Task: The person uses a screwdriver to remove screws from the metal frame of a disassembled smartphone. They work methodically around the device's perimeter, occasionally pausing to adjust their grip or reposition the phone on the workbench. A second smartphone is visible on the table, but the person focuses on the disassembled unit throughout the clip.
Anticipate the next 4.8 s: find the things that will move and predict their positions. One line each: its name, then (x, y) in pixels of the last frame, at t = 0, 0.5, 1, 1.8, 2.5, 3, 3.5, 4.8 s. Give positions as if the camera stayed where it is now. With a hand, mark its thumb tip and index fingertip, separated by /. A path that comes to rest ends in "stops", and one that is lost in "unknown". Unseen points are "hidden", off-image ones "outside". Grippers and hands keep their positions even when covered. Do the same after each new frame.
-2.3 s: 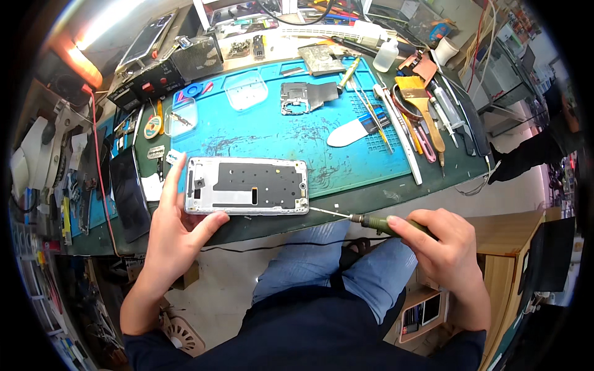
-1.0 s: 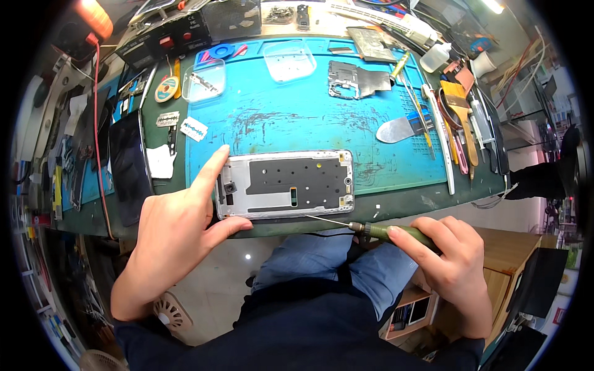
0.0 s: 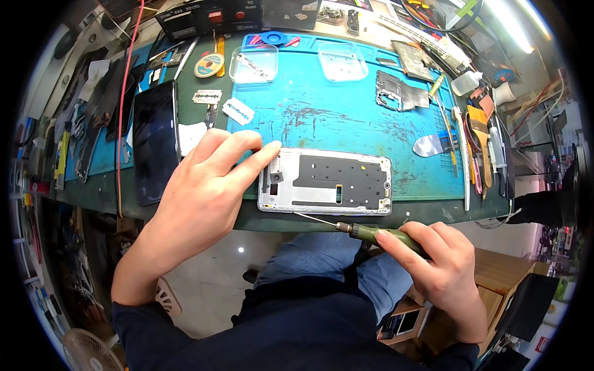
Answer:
green electric screwdriver tool: (370, 234) (354, 235) (347, 235) (338, 245) (336, 247) (334, 247) (333, 243) (313, 236)
left hand: (237, 177)/(272, 147) (243, 178)/(274, 148) (245, 179)/(274, 148) (249, 180)/(275, 146) (254, 182)/(276, 145) unknown
right hand: (407, 260)/(380, 234) (390, 259)/(363, 234) (383, 260)/(357, 234) (368, 266)/(347, 244) (368, 271)/(345, 246) (368, 275)/(345, 247) (364, 271)/(342, 243) (346, 281)/(325, 241)

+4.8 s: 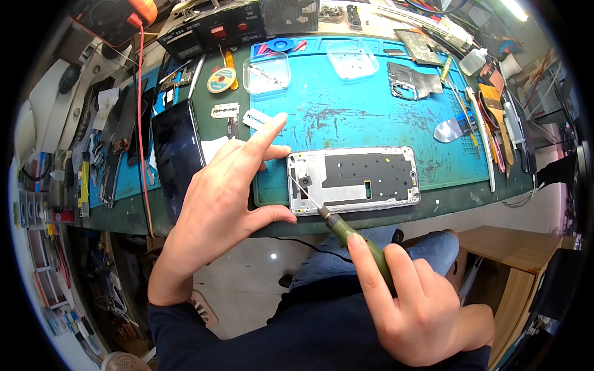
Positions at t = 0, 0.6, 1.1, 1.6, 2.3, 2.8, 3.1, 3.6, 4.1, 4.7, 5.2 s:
silver smartphone frame: (355, 180) (355, 180) (355, 179) (355, 179) (355, 176) (357, 176) (357, 176) (357, 176) (356, 182) (348, 178) (339, 180)
green electric screwdriver tool: (347, 235) (345, 229) (343, 222) (342, 217) (346, 206) (369, 266) (396, 299) (470, 184) (458, 164) (461, 167) (461, 197)
left hand: (291, 222)/(284, 116) (290, 221)/(286, 116) (290, 221)/(282, 113) (293, 222)/(276, 110) (293, 220)/(267, 108) (288, 236)/(283, 226) (277, 252)/(267, 255) (366, 299)/(371, 283) (343, 236)/(350, 180) (330, 220)/(344, 189) (332, 217)/(348, 209)
right hand: (383, 276)/(360, 238) (380, 271)/(356, 232) (380, 270)/(356, 227) (378, 266)/(355, 220) (381, 258)/(362, 209) (394, 296)/(386, 262) (418, 321)/(409, 280) (494, 203)/(487, 174) (486, 179)/(468, 151) (490, 180)/(475, 152) (488, 214)/(474, 185)

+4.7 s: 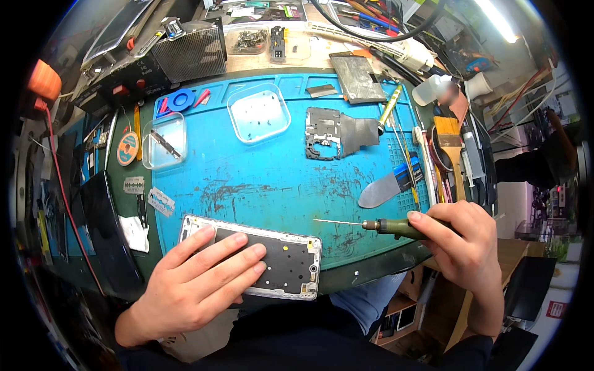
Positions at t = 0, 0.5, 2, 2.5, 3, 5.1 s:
silver smartphone frame: (251, 258) (238, 265) (248, 236) hidden hidden hidden
green electric screwdriver tool: (394, 227) (391, 258) (361, 273) stops
left hand: (240, 292)/(251, 263) (241, 291)/(254, 287) (233, 264)/(255, 253) unknown
right hand: (430, 238)/(412, 216) (424, 272)/(405, 252) (395, 277)/(370, 267) stops

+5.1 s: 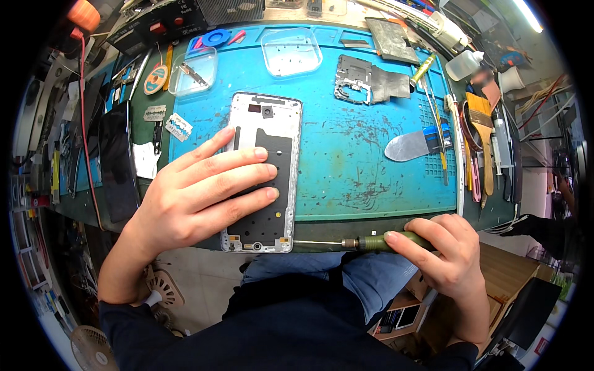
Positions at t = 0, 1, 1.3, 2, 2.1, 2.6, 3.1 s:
silver smartphone frame: hidden (260, 173) (264, 172) (260, 157) (264, 156) (264, 155) hidden
green electric screwdriver tool: (374, 243) (373, 240) (379, 240) (425, 242) (429, 238) (353, 84) hidden
right hand: (412, 252)/(392, 236) (410, 251)/(385, 233) (412, 250)/(394, 232) (414, 268)/(440, 240) (417, 268)/(444, 235) (326, 128)/(347, 89) (471, 318)/(505, 281)

